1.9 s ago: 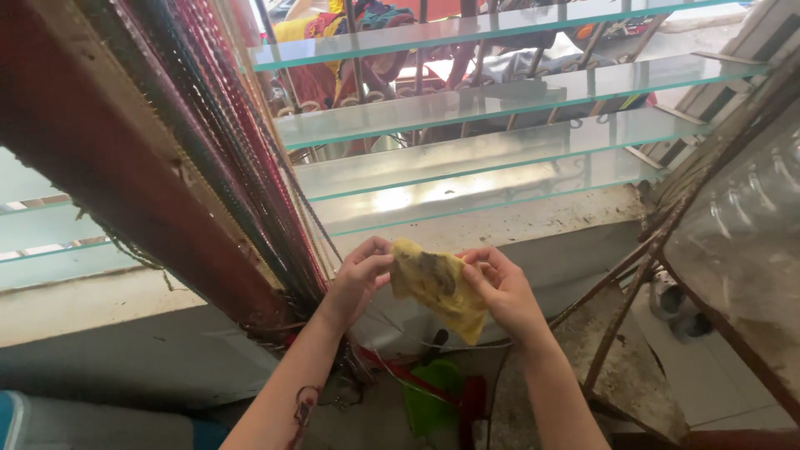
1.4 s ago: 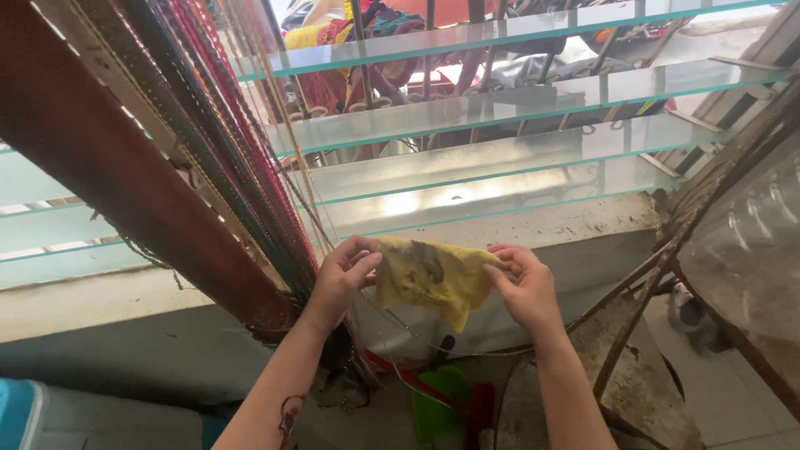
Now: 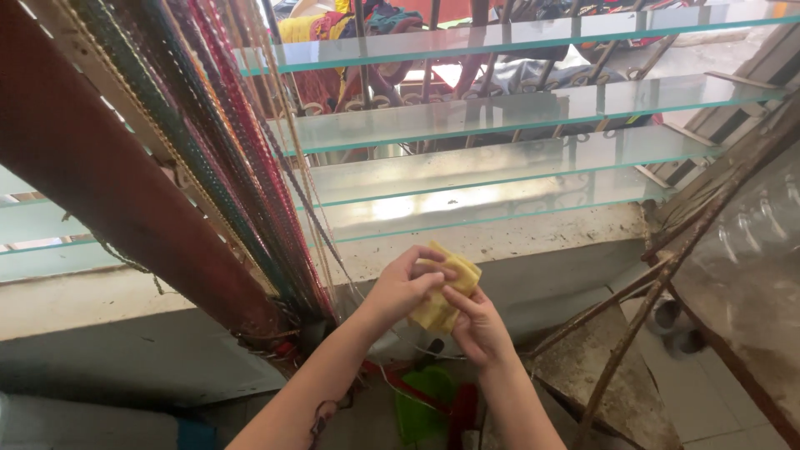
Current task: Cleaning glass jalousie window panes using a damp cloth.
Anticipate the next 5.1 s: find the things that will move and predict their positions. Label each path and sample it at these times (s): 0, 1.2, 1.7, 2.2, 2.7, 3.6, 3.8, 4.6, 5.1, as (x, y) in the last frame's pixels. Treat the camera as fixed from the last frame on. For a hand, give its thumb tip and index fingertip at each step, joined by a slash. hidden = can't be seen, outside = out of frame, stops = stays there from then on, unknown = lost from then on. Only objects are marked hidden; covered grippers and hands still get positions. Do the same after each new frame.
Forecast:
yellow cleaning cloth: (445, 285) (386, 195) (433, 184) (320, 191) (311, 199) (301, 231) (293, 238) (467, 225) (402, 282)
multicolored beaded curtain: (225, 156) (227, 152) (221, 158) (239, 145) (236, 151) (232, 153) (227, 162) (205, 165) (226, 169)
left hand: (435, 273)/(440, 258) (326, 239)/(345, 245) (320, 242)/(336, 251) (297, 263)/(316, 257) (292, 261)/(313, 258) (286, 263)/(308, 264) (285, 266)/(305, 269) (272, 271)/(297, 282) (314, 272)/(318, 280)
right hand: (453, 287)/(450, 267) (387, 203)/(390, 195) (413, 195)/(412, 185) (309, 205)/(304, 192) (307, 211)/(290, 207) (304, 248)/(294, 250) (313, 250)/(295, 248) (463, 234)/(448, 228) (411, 278)/(403, 259)

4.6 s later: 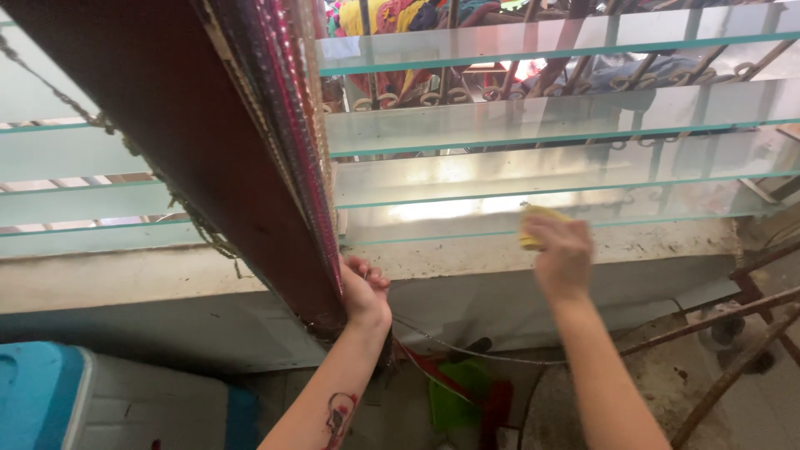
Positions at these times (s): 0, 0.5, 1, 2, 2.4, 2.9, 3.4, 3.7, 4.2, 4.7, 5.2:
yellow cleaning cloth: (539, 225) (464, 277) (463, 285) (531, 312) (519, 338) (653, 196) (677, 173) (569, 177) (413, 184) (345, 217) (486, 226)
multicolored beaded curtain: (290, 144) (313, 149) (334, 141) (334, 141) (334, 141) (334, 141) (291, 91) (309, 112) (290, 113) (279, 127) (322, 100)
left hand: (334, 253)/(357, 266) (374, 258)/(377, 267) (440, 275)/(448, 271) (519, 320)/(526, 299) (520, 341)/(528, 315) (434, 232)/(438, 238) (402, 232)/(408, 238) (404, 232)/(414, 247) (374, 255)/(373, 247) (343, 254)/(353, 250) (417, 272)/(428, 267)
right hand: (534, 234)/(517, 226) (475, 275)/(467, 254) (476, 316)/(468, 269) (527, 318)/(559, 300) (507, 351)/(512, 334) (654, 215)/(664, 187) (654, 140)/(682, 129) (574, 188)/(591, 157) (409, 195)/(393, 179) (343, 240)/(340, 210) (499, 253)/(482, 220)

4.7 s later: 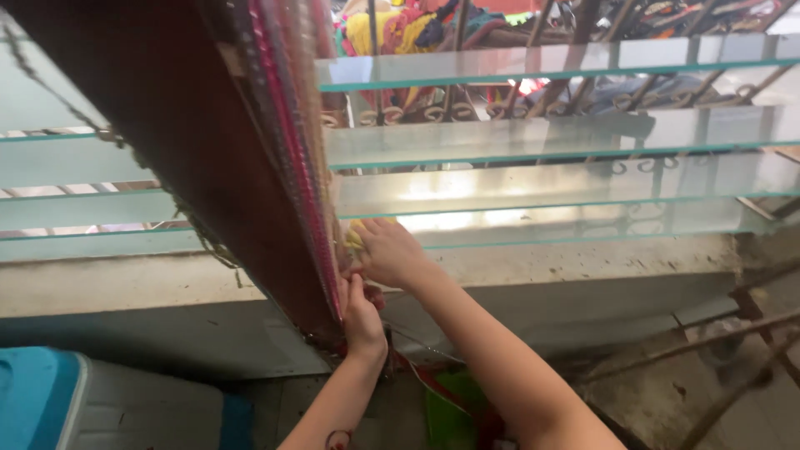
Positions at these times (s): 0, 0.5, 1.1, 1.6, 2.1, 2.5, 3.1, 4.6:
yellow cleaning cloth: (356, 238) (501, 250) (365, 243) (603, 237) (635, 248) (743, 237) (730, 242) (708, 248)
multicolored beaded curtain: (304, 156) (362, 141) (292, 132) (382, 130) (370, 49) (391, 168) (403, 150) (406, 174)
left hand: (354, 275)/(363, 272) (431, 297)/(441, 293) (377, 278)/(346, 246) (432, 281)/(400, 239) (472, 253)/(458, 229) (458, 251)/(437, 244) (462, 239)/(438, 233) (450, 239)/(425, 230)
right hand: (354, 262)/(352, 230) (512, 278)/(496, 244) (361, 290)/(357, 257) (577, 260)/(601, 228) (597, 255)/(640, 241) (717, 234)/(757, 236) (747, 248)/(748, 222) (704, 246)/(708, 234)

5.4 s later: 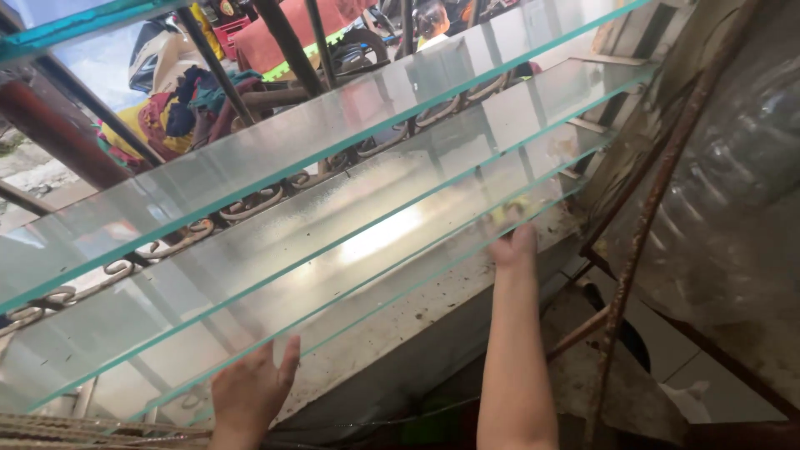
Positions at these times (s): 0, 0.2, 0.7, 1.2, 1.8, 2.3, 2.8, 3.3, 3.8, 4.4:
yellow cleaning cloth: (514, 212) (556, 197) (535, 200) (498, 210) (456, 242) (465, 239) (328, 316) (308, 340) (234, 384) (213, 397)
multicolored beaded curtain: (88, 435) (82, 440) (50, 447) (27, 446) outside outside outside outside outside outside
left hand: (295, 343)/(274, 347) (301, 343)/(280, 347) (301, 336)/(281, 329) (299, 333)/(281, 324) (298, 336)/(280, 328) (297, 340)/(277, 335) (283, 339)/(275, 331) outside/(157, 440) outside outside
right hand: (523, 202)/(524, 189) (543, 198)/(546, 184) (521, 201)/(520, 188) (505, 207)/(499, 198) (462, 250)/(457, 237) (474, 240)/(466, 226) (341, 308)/(330, 298) (314, 335)/(306, 330) (234, 388)/(210, 390) (214, 398)/(188, 399)

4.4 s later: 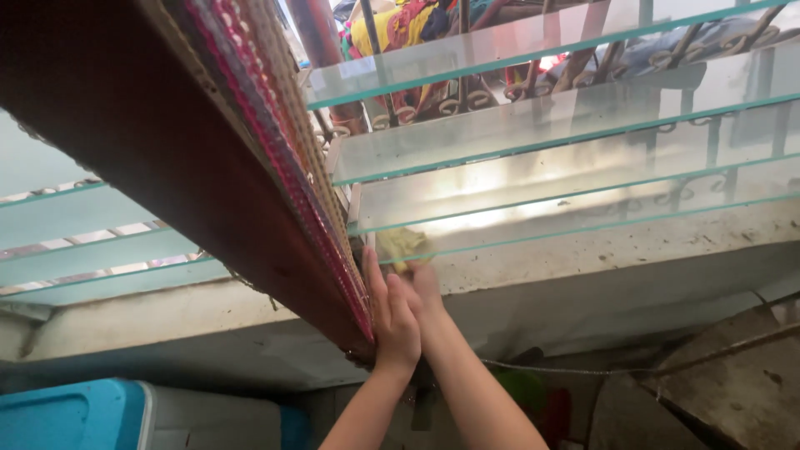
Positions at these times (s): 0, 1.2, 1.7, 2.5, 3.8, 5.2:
yellow cleaning cloth: (402, 246) (633, 244) (623, 281) (664, 355) (740, 238) (763, 218)
multicolored beaded curtain: (285, 156) (284, 195) (385, 247) (394, 236) (377, 202) hidden
left hand: (391, 277)/(372, 250) (400, 281)/(383, 255) (494, 280)/(475, 256) (648, 321)/(637, 306) (533, 292)/(534, 283) (521, 306)/(521, 285)
right hand: (404, 247)/(386, 240) (613, 239)/(616, 226) (648, 299)/(627, 273) (680, 372)/(677, 342) (723, 250)/(758, 232) (752, 200)/(789, 201)

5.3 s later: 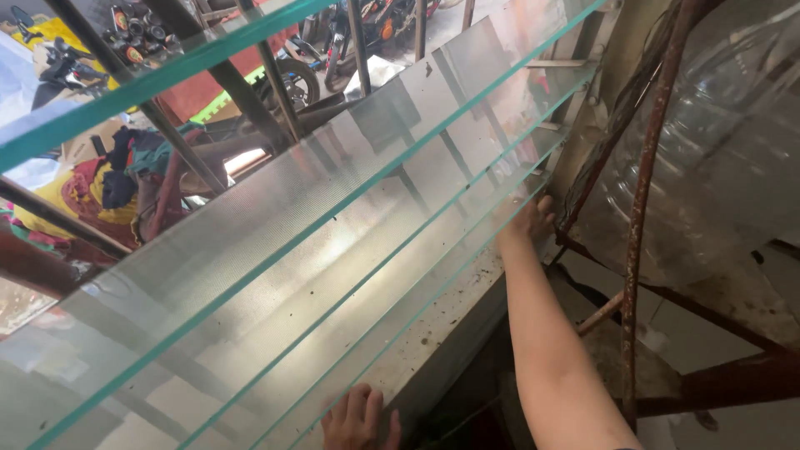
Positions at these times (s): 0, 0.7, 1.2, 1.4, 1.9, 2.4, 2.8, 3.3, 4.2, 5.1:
yellow cleaning cloth: (512, 207) (509, 219) (506, 208) (505, 210) (502, 214) (512, 213) (507, 214) (502, 215) (498, 308) (519, 207)
left hand: (393, 420)/(377, 401) (393, 427)/(376, 404) (390, 425)/(371, 401) (393, 428)/(373, 402) (392, 426)/(374, 401) (396, 424)/(377, 397) (396, 422)/(375, 396) (393, 419)/(374, 391) (411, 421)/(388, 401) (401, 430)/(386, 398)
right hand: (499, 204)/(522, 198) (504, 207)/(523, 190) (504, 203)/(516, 197) (516, 226)/(533, 207) (498, 233)/(527, 205) (505, 212)/(519, 196) (498, 238)/(523, 219) (492, 227)/(524, 200) (501, 317)/(515, 284) (527, 212)/(536, 199)

